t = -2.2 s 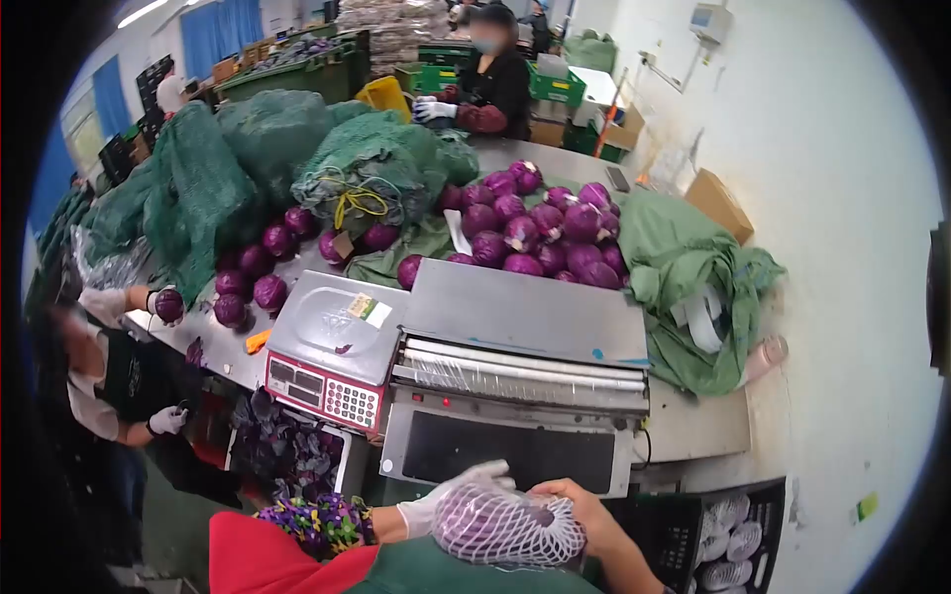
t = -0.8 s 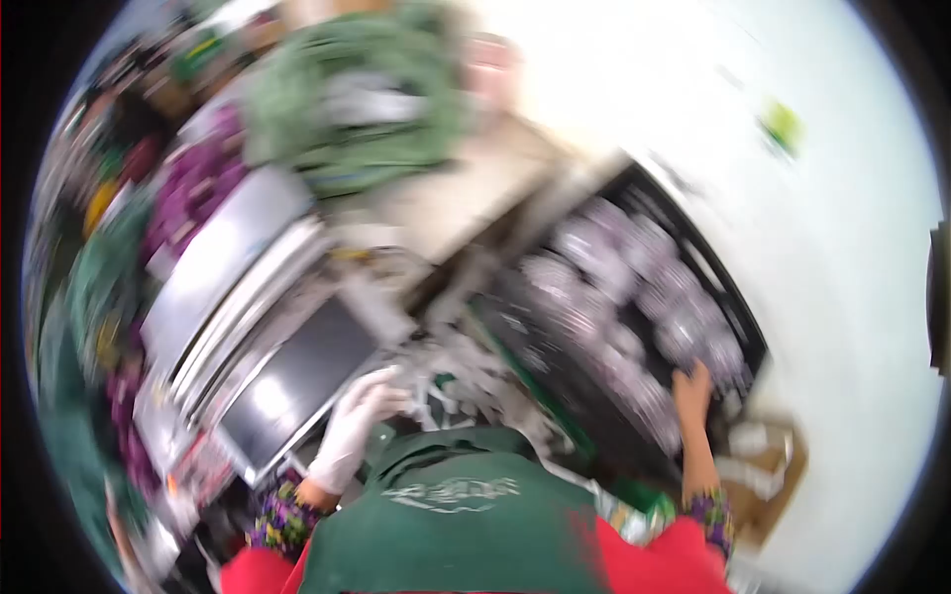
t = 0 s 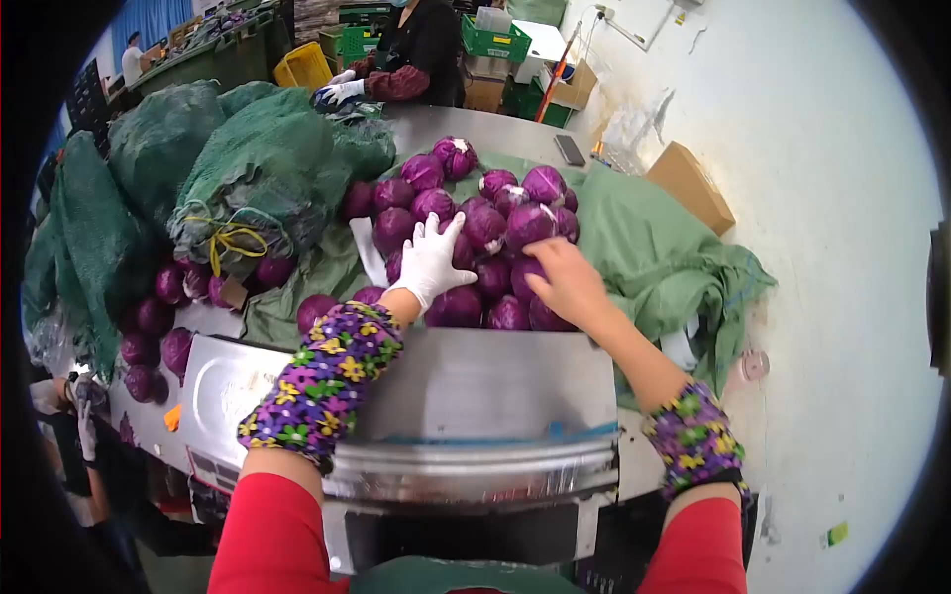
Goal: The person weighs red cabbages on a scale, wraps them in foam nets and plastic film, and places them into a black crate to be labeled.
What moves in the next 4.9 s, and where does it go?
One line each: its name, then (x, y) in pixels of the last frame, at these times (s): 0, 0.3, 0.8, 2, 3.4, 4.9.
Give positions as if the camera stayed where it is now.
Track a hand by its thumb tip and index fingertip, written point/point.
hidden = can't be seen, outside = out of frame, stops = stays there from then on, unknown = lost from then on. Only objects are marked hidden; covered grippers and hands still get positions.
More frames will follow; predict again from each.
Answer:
small red cabbage: (450, 249) (435, 234) (405, 331) (447, 407) (447, 407) (451, 580)
red cabbage: (484, 227) (484, 218) (486, 277) (523, 411) (523, 411) (527, 570)
white foam net sleeve: hidden hidden hidden (690, 376) outside (487, 567)
left hand: (466, 278)/(458, 214) (453, 237)/(430, 214) (430, 359)/(390, 294) (523, 479)/(532, 460) (506, 514)/(515, 488) (440, 539)/(482, 544)
right hand: (532, 279)/(532, 251) (474, 247)/(472, 209) (478, 297)/(487, 252) (703, 383)/(706, 376) (556, 543)/(557, 525) (532, 592)/(545, 532)

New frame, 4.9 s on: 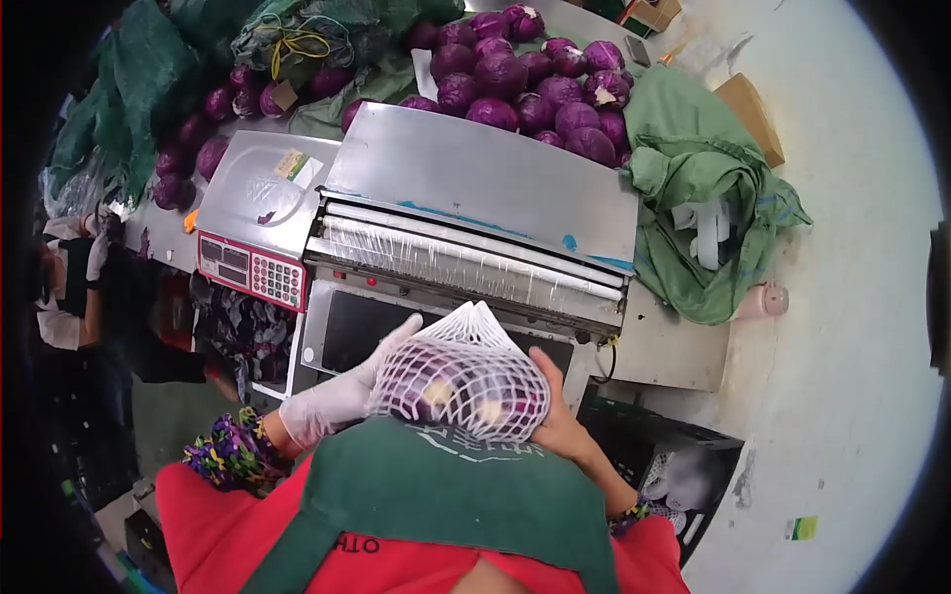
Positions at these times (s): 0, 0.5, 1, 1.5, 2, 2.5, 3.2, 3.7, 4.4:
small red cabbage: (418, 383) (476, 176) (464, 183) (464, 183) (464, 183) (466, 189) (459, 200) (429, 355) (415, 405)
red cabbage: (502, 396) (537, 198) (535, 200) (535, 200) (535, 200) (540, 215) (552, 221) (495, 375) (476, 421)
white foam net sleeve: (461, 379) (507, 186) (499, 191) (499, 191) (499, 191) (502, 202) (505, 210) (461, 365) (447, 413)
clear plastic film: (468, 270) (468, 270) (474, 271) (465, 258) (497, 215) (496, 226) (490, 238) (455, 354) (438, 411)
left hand: (419, 315)/(462, 339) (470, 163)/(474, 125) (345, 236)/(379, 220) (329, 219)/(359, 202) (349, 162)/(379, 149) (441, 192)/(451, 153) (447, 220)/(464, 168) (384, 343)/(396, 354) (411, 415)/(413, 417)
right hand: (500, 424)/(534, 343) (552, 229)/(559, 162) (602, 293)/(581, 278) (600, 265)/(600, 267) (666, 227)/(668, 210) (558, 204)/(553, 181) (550, 259)/(562, 187) (544, 364)/(506, 381) (486, 436)/(481, 423)

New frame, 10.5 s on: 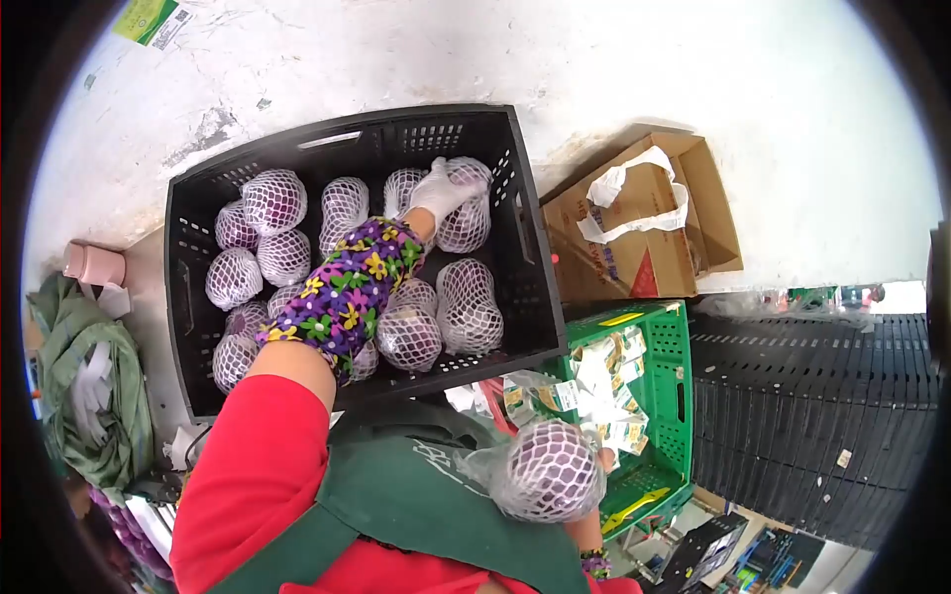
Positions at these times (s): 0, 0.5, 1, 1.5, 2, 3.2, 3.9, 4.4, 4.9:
long strip of labels: hidden hidden hidden (533, 408) (556, 411) (310, 457) (287, 430) (287, 441) (362, 436)
green and yellow label: hidden hidden hidden hidden hidden (463, 287) (466, 313) stops
green and yellow label: hidden hidden hidden hidden hidden hidden hidden (264, 454) (346, 437)
left hand: (482, 188)/(434, 158) (399, 437)/(364, 299) (121, 377)/(111, 365) (99, 360)/(92, 347) (550, 388)/(547, 364) (153, 463)/(160, 461) (246, 424)/(240, 399) (262, 466)/(175, 415) (360, 439)/(356, 413)

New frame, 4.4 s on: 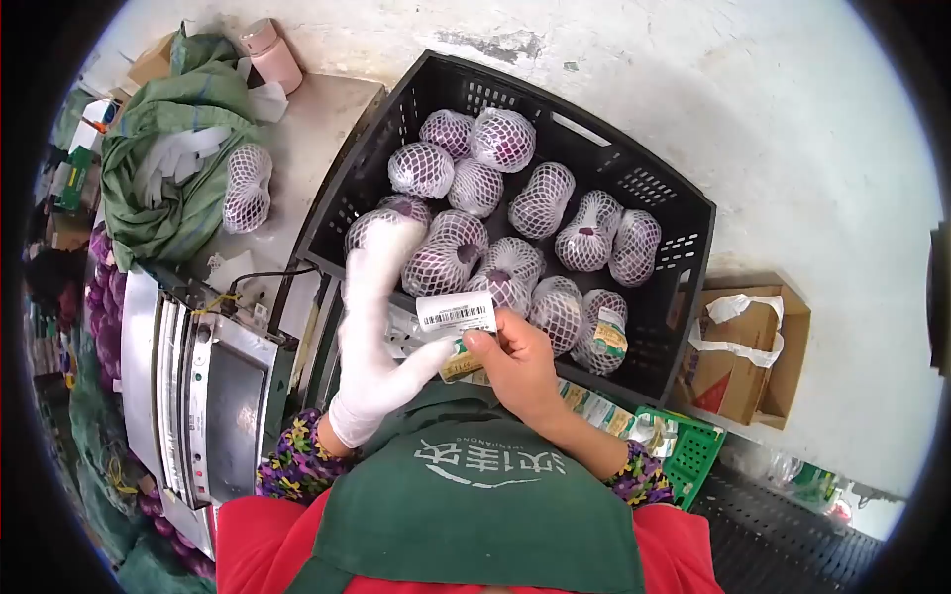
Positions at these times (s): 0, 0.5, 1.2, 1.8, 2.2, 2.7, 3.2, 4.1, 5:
long strip of labels: (461, 334) (526, 373) (420, 305) (475, 333) (527, 357) (493, 329) (502, 356) (485, 342) (572, 367)
green and yellow label: (458, 330) (536, 363) (634, 260) stops
green and yellow label: hidden hidden (419, 292) (472, 327) (580, 259) (597, 234) stops
green and yellow label: hidden hidden hidden hidden (534, 343) (502, 290) (525, 257) (543, 194) (543, 194)
green and yellow label: hidden hidden hidden hidden hidden hidden hidden (531, 313) (596, 348)
left hand: (450, 339)/(391, 224) (534, 373)/(540, 350) (415, 319)/(424, 313) (486, 330)/(467, 268) (519, 380)/(522, 362) (485, 344)/(472, 284) (490, 339)/(498, 330) (492, 318)/(493, 310) (564, 365)/(555, 369)
right hand: (467, 337)/(466, 335) (549, 334)/(553, 327) (629, 263)/(638, 222) (504, 328)/(510, 322) (599, 233)/(607, 230) (532, 272)/(529, 269) (542, 208)/(543, 204) (547, 349)/(541, 313) (562, 279)/(581, 273)

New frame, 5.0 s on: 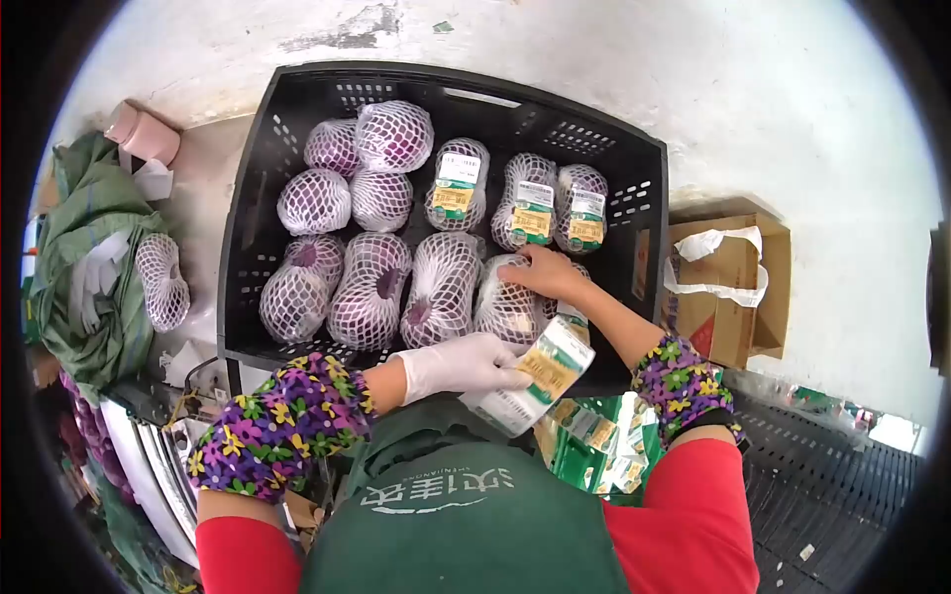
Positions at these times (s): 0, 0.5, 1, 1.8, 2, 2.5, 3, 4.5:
long strip of labels: (532, 379) (514, 361) (431, 431) (372, 409) (399, 428) (371, 414) (350, 410) (303, 429)
green and yellow label: (551, 362) (517, 336) (432, 426) (492, 328) (493, 316) stops
green and yellow label: hidden hidden hidden (367, 412) (395, 440) (439, 286) (422, 294) (422, 294)
green and yellow label: hidden hidden hidden hidden hidden (368, 395) (344, 399) (306, 336)
left hand: (520, 387)/(513, 388) (498, 375)/(505, 375) (430, 396)/(424, 384) (365, 421)/(368, 405) (407, 439)/(392, 399) (363, 424)/(367, 406) (343, 436)/(342, 417) (303, 429)/(289, 410)
right hand: (501, 276)/(524, 256) (564, 291)/(539, 278) (445, 400)/(455, 392) (478, 337)/(483, 283) (421, 419)/(439, 408) (445, 256)/(458, 238) (379, 375)/(374, 348) (301, 428)/(315, 413)

